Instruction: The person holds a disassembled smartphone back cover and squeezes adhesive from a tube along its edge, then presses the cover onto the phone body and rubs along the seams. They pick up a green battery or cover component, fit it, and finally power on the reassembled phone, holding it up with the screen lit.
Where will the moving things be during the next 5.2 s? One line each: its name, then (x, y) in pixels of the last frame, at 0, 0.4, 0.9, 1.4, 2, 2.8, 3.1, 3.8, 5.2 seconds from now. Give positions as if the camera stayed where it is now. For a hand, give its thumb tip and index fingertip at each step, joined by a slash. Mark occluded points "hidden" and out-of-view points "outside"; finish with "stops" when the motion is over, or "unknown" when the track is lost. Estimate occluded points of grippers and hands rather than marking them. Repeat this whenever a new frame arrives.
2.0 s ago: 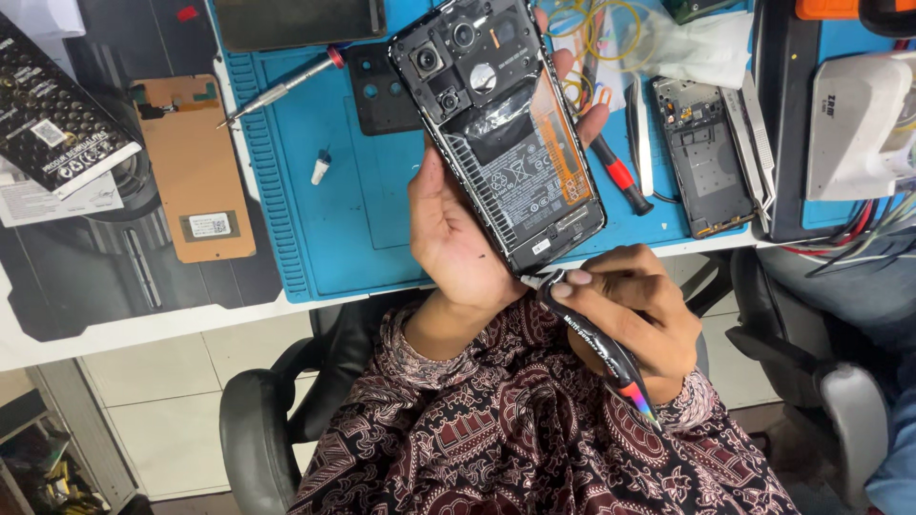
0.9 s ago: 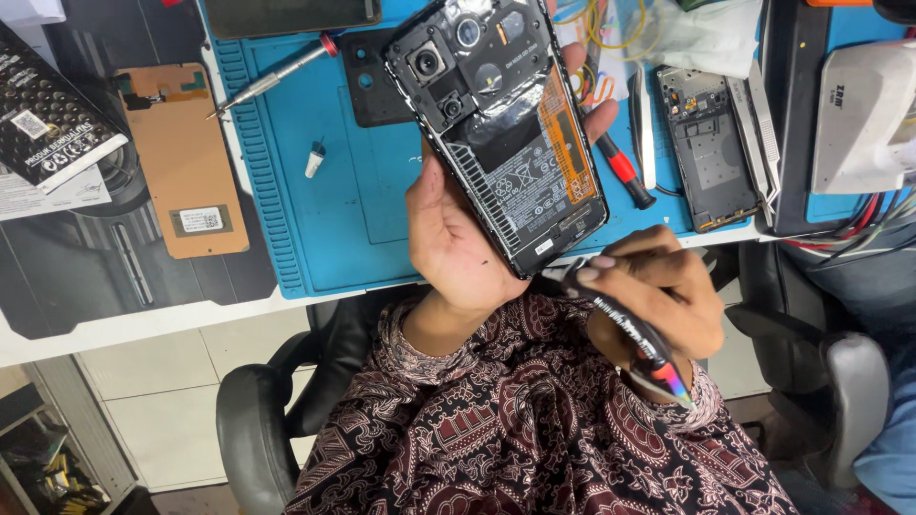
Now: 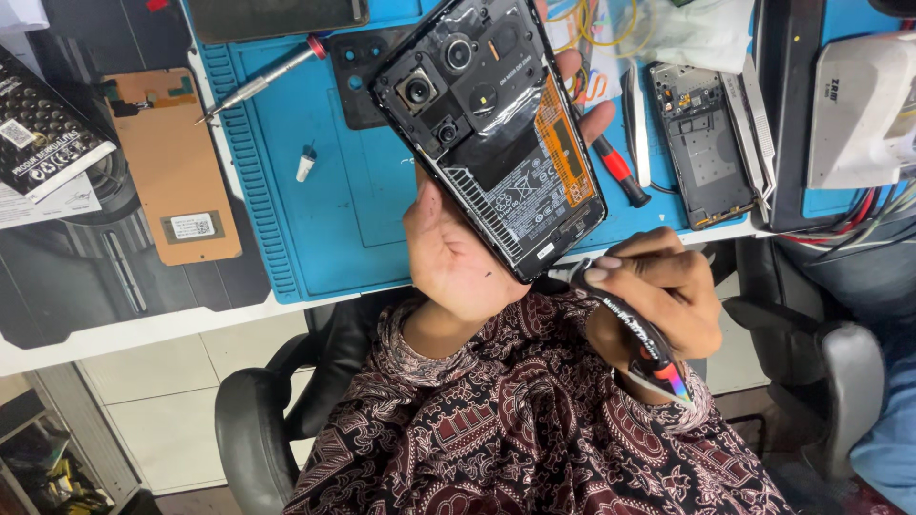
black adhesive tube: (633, 325) (632, 324) (661, 306) (662, 303) (665, 303) (676, 298) (675, 296) (671, 300) (678, 299)
left hand: (418, 165)/(515, 62) (419, 183)/(507, 70) (413, 157)/(508, 56) (419, 170)/(508, 69) (421, 170)/(509, 71) (422, 155)/(514, 65) (422, 166)/(515, 68) (420, 165)/(515, 63) (436, 171)/(522, 72)
right hand: (605, 266)/(604, 265) (608, 264)/(603, 266) (631, 245)/(626, 244) (633, 244)/(630, 244) (637, 242)/(635, 244) (651, 230)/(649, 234) (653, 228)/(651, 232) (652, 229)/(654, 240) (659, 230)/(667, 240)

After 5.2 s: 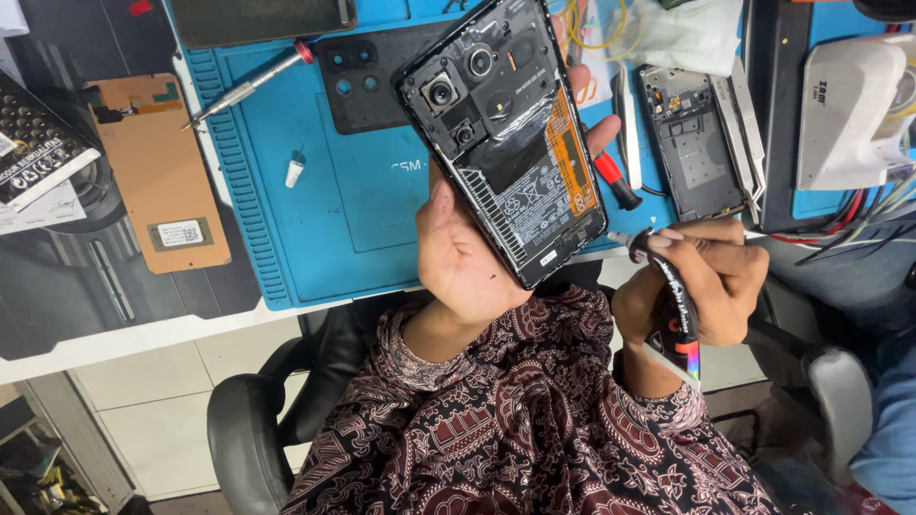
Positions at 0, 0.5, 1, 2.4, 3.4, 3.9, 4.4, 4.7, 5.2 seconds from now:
smartphone with exposed internals: (502, 143) (485, 139) (448, 175) (450, 236) stops
black adhesive tube: (677, 296) (739, 280) (747, 264) (823, 253) (864, 259) (865, 306) (849, 294) stops
small white tube cap: (295, 170) (295, 170) (295, 170) (300, 171) (303, 129) (828, 397) hidden hidden hidden
left hand: (437, 175)/(519, 74) (414, 153)/(479, 56) (390, 241)/(416, 97) (444, 265)/(350, 200) (336, 134)/(321, 137) (786, 368)/(861, 354) (749, 363)/(837, 355) (747, 386)/(821, 363) (741, 382)/(808, 356)
right hand: (656, 227)/(665, 237) (710, 222)/(705, 217) (766, 246)/(726, 224) (811, 244)/(807, 177) (836, 246)/(846, 214) (796, 301)/(783, 269) (783, 292)/(770, 267) (785, 294)/(768, 271) (785, 295)/(763, 271)

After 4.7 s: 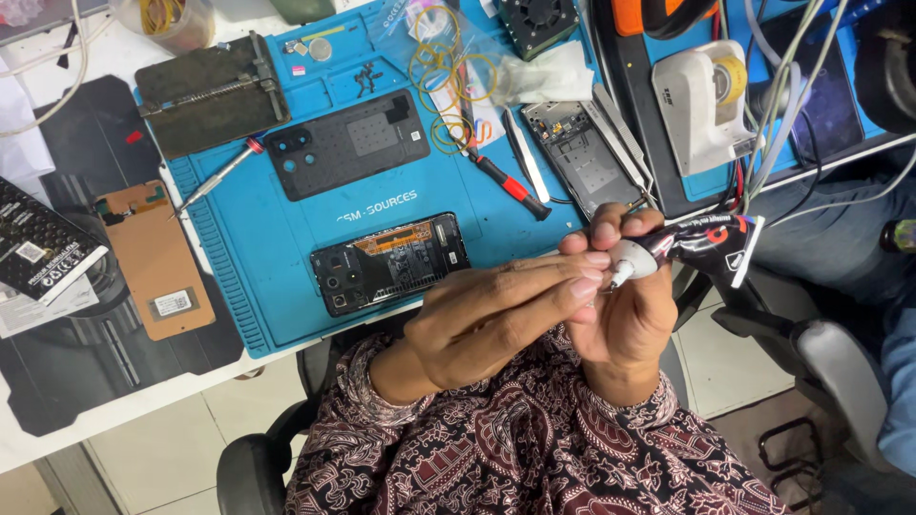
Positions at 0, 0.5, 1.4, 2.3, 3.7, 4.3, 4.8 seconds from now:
black adhesive tube: (691, 245) (688, 243) (743, 290) (669, 304) (783, 482) (824, 468) (774, 382)
small white tube cap: hidden hidden hidden (580, 259) (688, 388) (730, 371) (667, 305)
left hand: (569, 317)/(586, 280) (566, 316)/(580, 278) (561, 302)/(580, 273) (577, 262)/(578, 233) (692, 404)/(692, 394) outside outside
right hand: (646, 254)/(630, 239) (648, 255)/(627, 240) (691, 271)/(661, 248) (609, 259)/(622, 241) (732, 415)/(732, 390) (788, 403)/(782, 379) (735, 328)/(722, 305)

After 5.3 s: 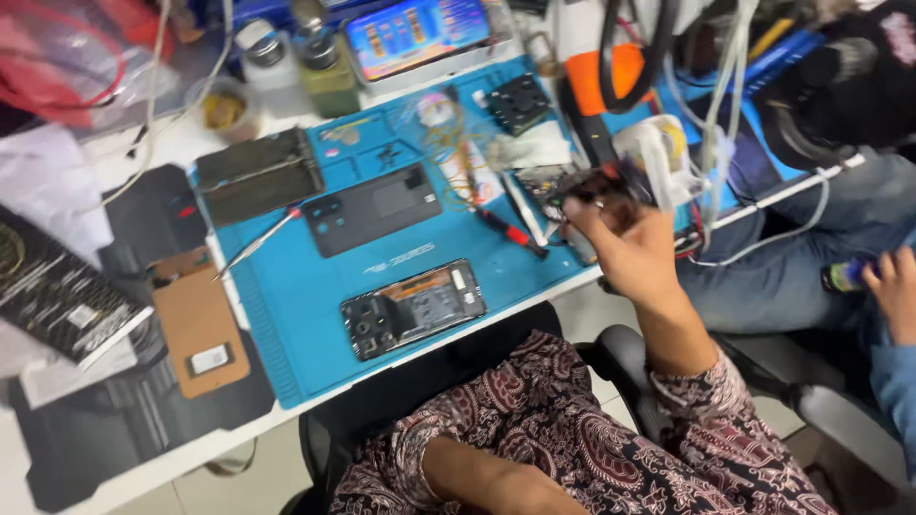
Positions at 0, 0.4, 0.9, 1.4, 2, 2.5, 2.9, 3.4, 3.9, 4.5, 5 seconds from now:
smartphone with exposed internals: (412, 309) (412, 309) (412, 309) (412, 309) (415, 305) (434, 288) (493, 252) (499, 243) (497, 246) (540, 297) (546, 307)
black adhesive tube: (601, 193) (473, 125) (511, 125) (475, 144) stops
right hand: (567, 204)/(575, 190) (497, 137)/(495, 109) (532, 122)/(529, 98) (500, 156)/(504, 128) (482, 332)/(464, 228) (480, 337)/(494, 214) (512, 359)/(646, 259) (574, 367)/(629, 264) (633, 269)/(642, 204) (694, 253)/(618, 166) (688, 285)/(601, 174)

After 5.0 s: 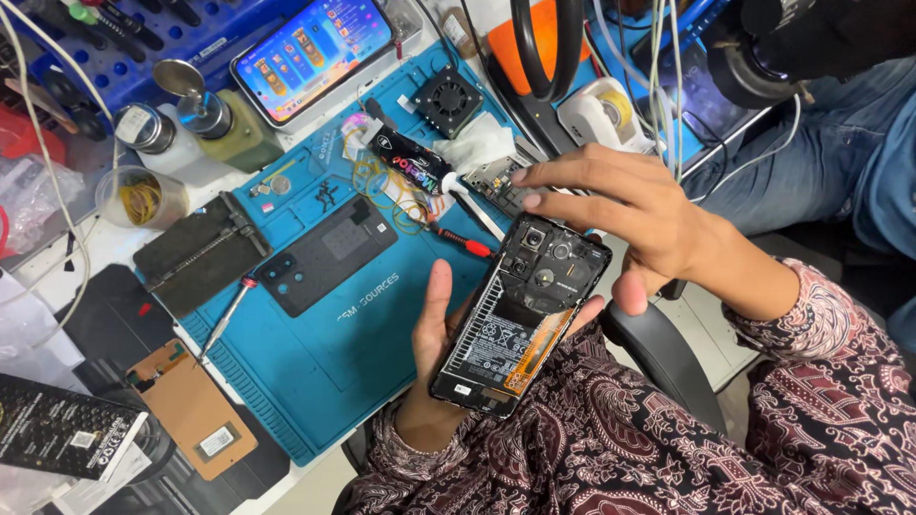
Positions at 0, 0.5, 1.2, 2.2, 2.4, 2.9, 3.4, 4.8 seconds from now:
smartphone with exposed internals: (521, 315) (526, 323) (516, 322) (506, 315) (508, 315) (521, 319) (527, 317) (534, 276)
left hand: (439, 256)/(557, 252) (439, 258)/(569, 255) (424, 262)/(545, 229) (407, 255)/(527, 209) (410, 255)/(532, 207) (425, 262)/(557, 242) (444, 245)/(570, 214) (438, 230)/(557, 182)
right hand: (638, 318)/(536, 196) (632, 347)/(547, 215) (666, 379)/(586, 239) (670, 383)/(581, 236) (688, 386)/(594, 242) (658, 365)/(554, 220) (670, 396)/(627, 241) (626, 474)/(566, 349)

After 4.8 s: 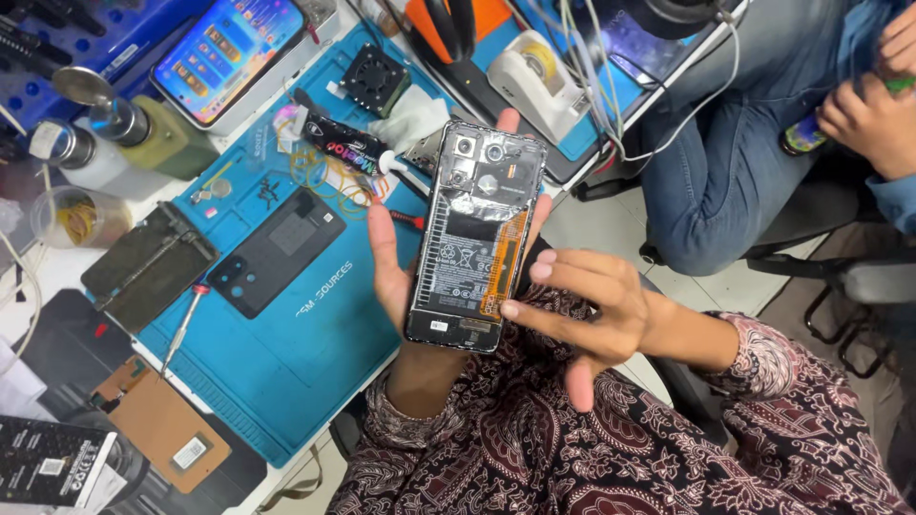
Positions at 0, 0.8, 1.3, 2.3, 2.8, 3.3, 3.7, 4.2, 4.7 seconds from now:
smartphone with exposed internals: (477, 236) (469, 225) (459, 211) (400, 214) (365, 227) (368, 225) (376, 219) (367, 222) (359, 230)
left hand: (362, 197)/(477, 131) (351, 195)/(463, 121) (355, 195)/(449, 117) (343, 262)/(330, 139) (335, 305)/(279, 170) (319, 285)/(296, 151) (317, 290)/(307, 151) (304, 293)/(319, 151) (293, 319)/(334, 156)
right hand: (585, 423)/(513, 305) (589, 337)/(531, 210) (579, 341)/(519, 236) (544, 378)/(516, 263) (487, 369)/(500, 277) (522, 309)/(509, 228) (532, 320)/(521, 223) (541, 352)/(502, 265) (550, 329)/(519, 223)

